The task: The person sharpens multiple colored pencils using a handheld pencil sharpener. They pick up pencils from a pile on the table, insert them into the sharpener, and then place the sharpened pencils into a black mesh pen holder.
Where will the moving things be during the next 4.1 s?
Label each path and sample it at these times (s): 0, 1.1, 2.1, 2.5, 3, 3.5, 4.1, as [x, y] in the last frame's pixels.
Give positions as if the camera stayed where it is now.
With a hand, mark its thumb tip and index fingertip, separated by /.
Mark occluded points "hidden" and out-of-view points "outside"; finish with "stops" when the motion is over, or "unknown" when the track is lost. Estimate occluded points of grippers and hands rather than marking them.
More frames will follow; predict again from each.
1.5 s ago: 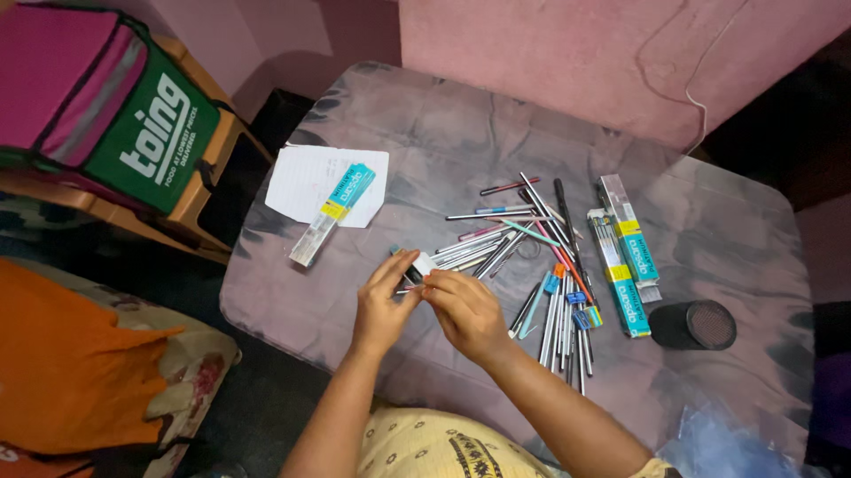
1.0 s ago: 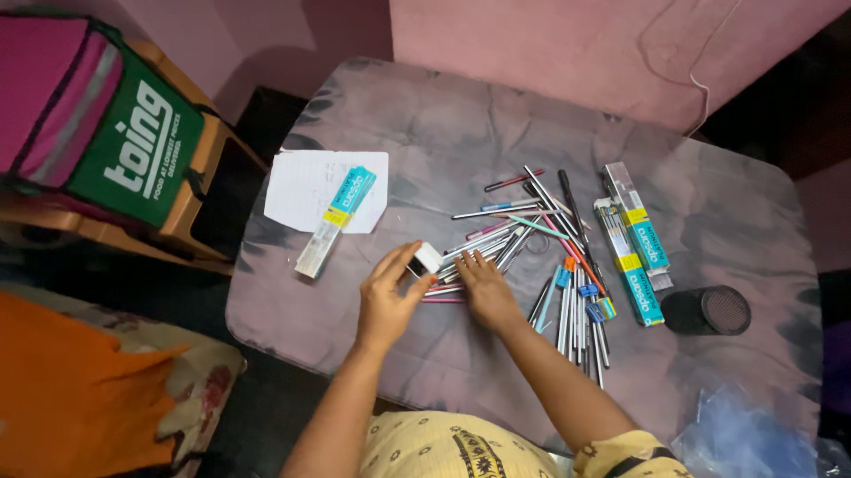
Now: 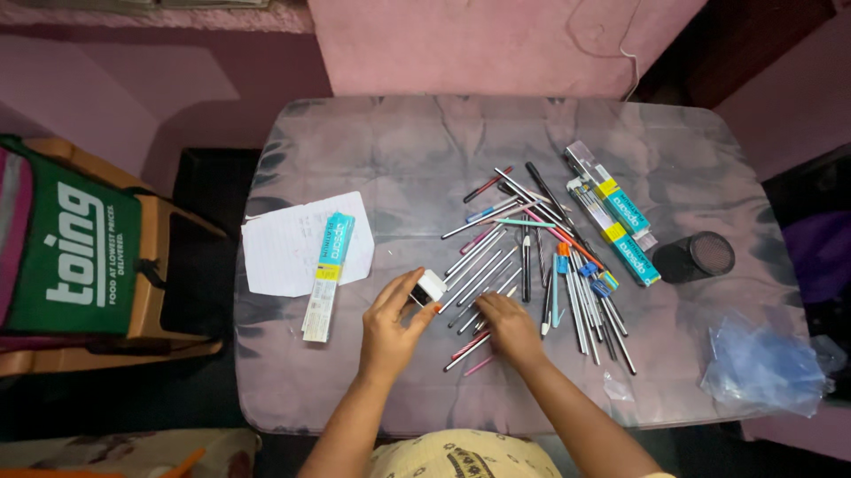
teal and yellow Apsara pencil box: [424, 291] [443, 300] [429, 290] [433, 289] [436, 295] [437, 295] [445, 293]
black and silver striped pencil: [476, 300] [472, 327] hidden hidden hidden hidden hidden
black and silver striped pencil: hidden hidden [482, 300] [484, 300] [505, 276] [468, 321] hidden
left hand: [436, 305]/[421, 269] [453, 320]/[439, 282] [441, 304]/[427, 268] [442, 306]/[430, 269] [446, 313]/[431, 275] [448, 312]/[434, 274] [441, 318]/[441, 275]
right hand: [492, 320]/[480, 301] [479, 333]/[523, 340] [480, 321]/[468, 300] [479, 315]/[468, 305] [502, 282]/[498, 270] [495, 337]/[523, 338] [439, 328]/[442, 299]

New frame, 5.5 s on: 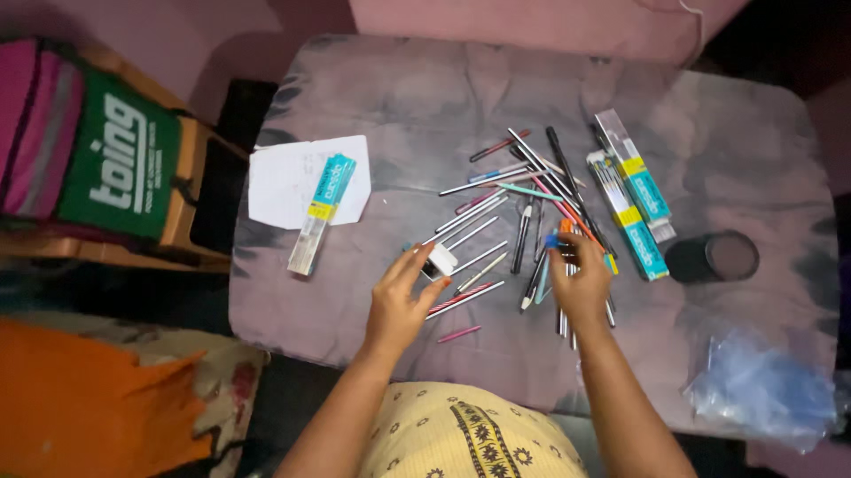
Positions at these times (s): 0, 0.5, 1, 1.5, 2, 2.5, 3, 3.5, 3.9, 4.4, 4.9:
teal and yellow Apsara pencil box: [433, 262] [427, 263] [431, 268] [413, 266] [406, 261] [405, 252] [397, 252] [396, 253] [414, 252] [369, 213] [331, 216]
blue pencil sharpener: [557, 244] [433, 273] [434, 280] [412, 273] [389, 265] [379, 256] hidden hidden hidden hidden hidden
left hand: [446, 278]/[430, 243] [445, 282]/[428, 246] [450, 281]/[427, 245] [427, 284]/[419, 246] [422, 288]/[400, 241] [408, 262]/[400, 237] [409, 274]/[401, 236] [408, 275]/[402, 244] [420, 274]/[417, 232] [367, 254]/[352, 227] [338, 246]/[316, 216]
right hand: [551, 251]/[560, 239] [449, 279]/[444, 265] [463, 279]/[456, 266] [417, 300]/[425, 269] [436, 267]/[425, 250] [430, 264]/[433, 241] [409, 268]/[414, 254] [407, 268]/[414, 256] [409, 270]/[416, 255] [418, 261]/[426, 243] [407, 270]/[408, 252]

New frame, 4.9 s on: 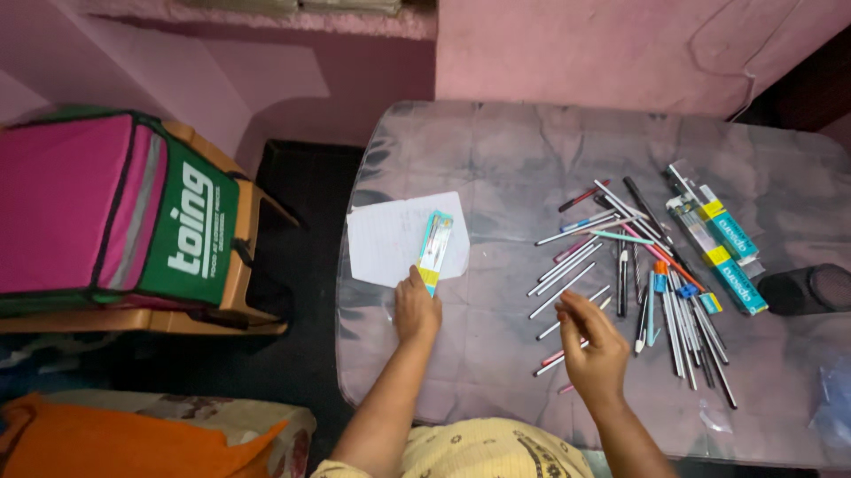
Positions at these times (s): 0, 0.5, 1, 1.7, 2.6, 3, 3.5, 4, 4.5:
teal and yellow Apsara pencil box: [713, 210] [713, 210] [713, 210] [733, 208] [685, 227] [630, 305] [570, 332] [563, 323] [555, 314]
left hand: [436, 295]/[411, 267] [541, 307]/[514, 258] [662, 327]/[646, 275] [703, 330]/[682, 283] [723, 339]/[726, 299] [683, 356]/[686, 312] [566, 339]/[561, 301] [547, 329]/[569, 325] [535, 330]/[547, 327]
right hand: [566, 315]/[566, 296] [573, 315]/[592, 285] [684, 317]/[726, 281] [715, 268]/[741, 242] [705, 290]/[696, 277] [670, 333]/[647, 322] [580, 336]/[564, 321] [559, 336]/[556, 309] [562, 335]/[560, 323]

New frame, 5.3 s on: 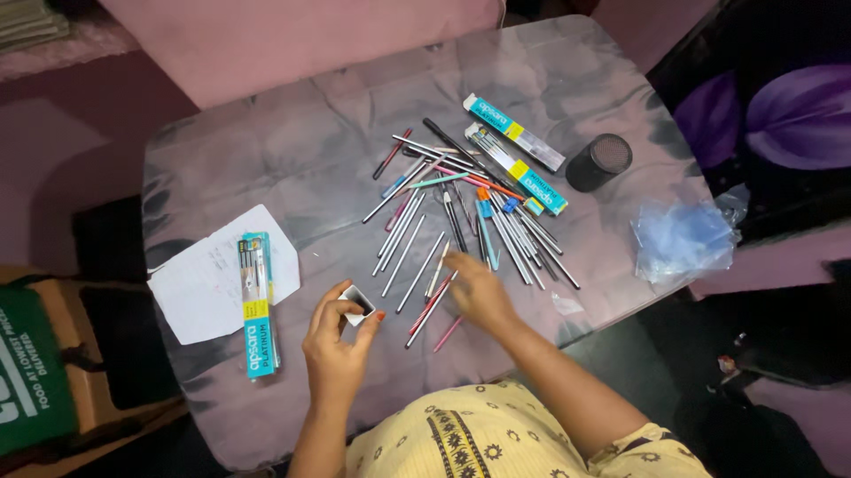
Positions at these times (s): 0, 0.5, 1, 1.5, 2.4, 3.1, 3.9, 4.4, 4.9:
teal and yellow Apsara pencil box: [354, 305] [391, 276] [398, 275] [395, 281] [381, 290] [389, 290] [390, 289] [382, 298] [383, 294]
black and silver striped pencil: hidden [509, 243] [532, 218] [459, 257] hidden hidden hidden hidden hidden
black and silver striped pencil: [420, 272] [420, 272] [420, 272] [420, 272] [423, 269] [436, 230] [404, 273] hidden hidden
black and silver striped pencil: [403, 255] [403, 255] [403, 255] [403, 255] [403, 255] [403, 255] [403, 255] [403, 255] [431, 244]
left hand: [377, 313]/[358, 312] [411, 281]/[384, 253] [419, 278]/[392, 263] [419, 281]/[390, 266] [403, 290]/[374, 278] [412, 290]/[385, 279] [413, 290]/[386, 273] [402, 298]/[376, 283] [405, 293]/[377, 283]
right hand: [453, 285]/[446, 260] [510, 264]/[512, 249] [524, 224]/[527, 212] [489, 246]/[500, 235] [419, 297]/[410, 287] [432, 237]/[423, 226] [416, 273]/[411, 262] [415, 289]/[398, 277] [428, 247]/[417, 238]

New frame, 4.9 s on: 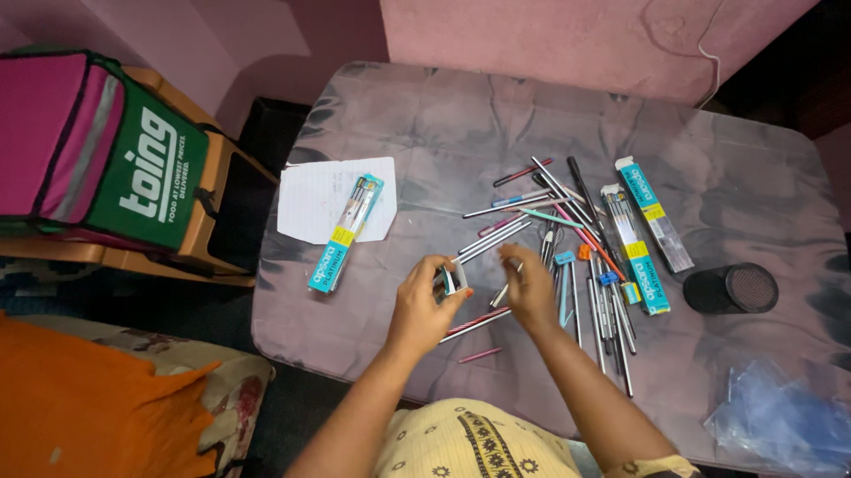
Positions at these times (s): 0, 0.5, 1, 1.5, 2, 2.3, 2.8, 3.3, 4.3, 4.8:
teal and yellow Apsara pencil box: [451, 279] [454, 276] [453, 271] [459, 266] [472, 268] [469, 272] [471, 298] [464, 295] [491, 293] [509, 299]
black and silver striped pencil: [512, 266] [526, 279] hidden hidden hidden hidden hidden hidden hidden hidden
black and silver striped pencil: [576, 305] [576, 305] [576, 305] [579, 300] [563, 313] [564, 326] [534, 357] hidden hidden hidden
left hand: [469, 289]/[451, 267] [476, 288]/[456, 262] [468, 282]/[451, 257] [477, 278]/[461, 254] [488, 280]/[471, 256] [483, 286]/[472, 259] [481, 315]/[475, 288] [470, 310]/[468, 285] [507, 308]/[494, 282] [525, 312]/[508, 289]
right hand: [509, 265]/[504, 252] [543, 290]/[587, 290] [492, 285]/[493, 272] [585, 336]/[579, 315] [571, 327]/[558, 305] [557, 329]/[557, 317] [524, 347]/[528, 340] [518, 332]/[525, 316] [613, 365]/[618, 350] [634, 361]/[633, 344]

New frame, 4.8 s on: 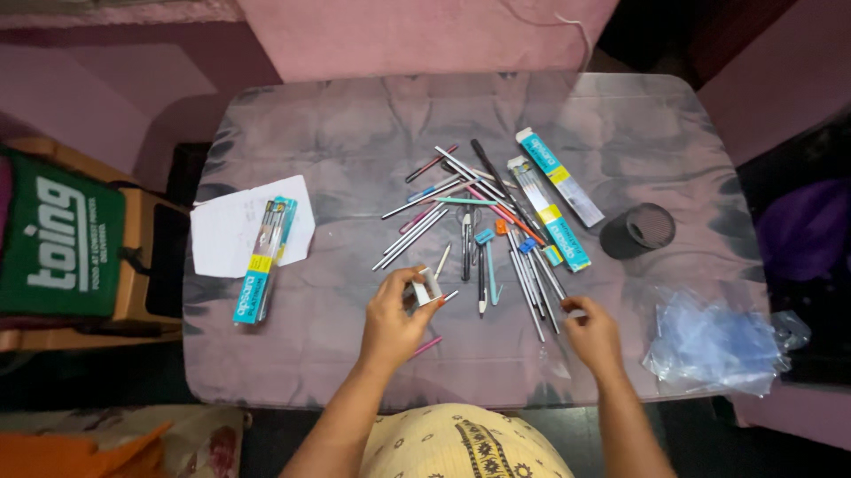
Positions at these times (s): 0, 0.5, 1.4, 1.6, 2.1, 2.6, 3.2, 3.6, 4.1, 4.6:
teal and yellow Apsara pencil box: [422, 289] [437, 290] [414, 284] [412, 285] [419, 288] [407, 293] [400, 294] [402, 295] [394, 282] [407, 281]
black and silver striped pencil: [561, 299] [556, 326] hidden hidden hidden hidden hidden hidden hidden hidden
black and silver striped pencil: hidden [551, 265] [544, 273] [543, 275] [555, 275] [549, 255] [443, 304] [419, 300] hidden hidden
left hand: [439, 299]/[419, 280] [455, 300]/[433, 279] [428, 295]/[409, 276] [429, 295]/[409, 276] [434, 300]/[415, 280] [423, 305]/[402, 285] [413, 306]/[395, 282] [411, 309]/[399, 277] [410, 294]/[390, 274] [420, 295]/[402, 272]
right hand: [571, 321]/[567, 305] [575, 365]/[555, 322] [499, 284]/[498, 276] [552, 291]/[553, 285] [573, 285]/[579, 276] [583, 269]/[603, 267] [480, 323]/[497, 324] [415, 313]/[420, 294] [568, 309]/[569, 297] [595, 283]/[614, 276]

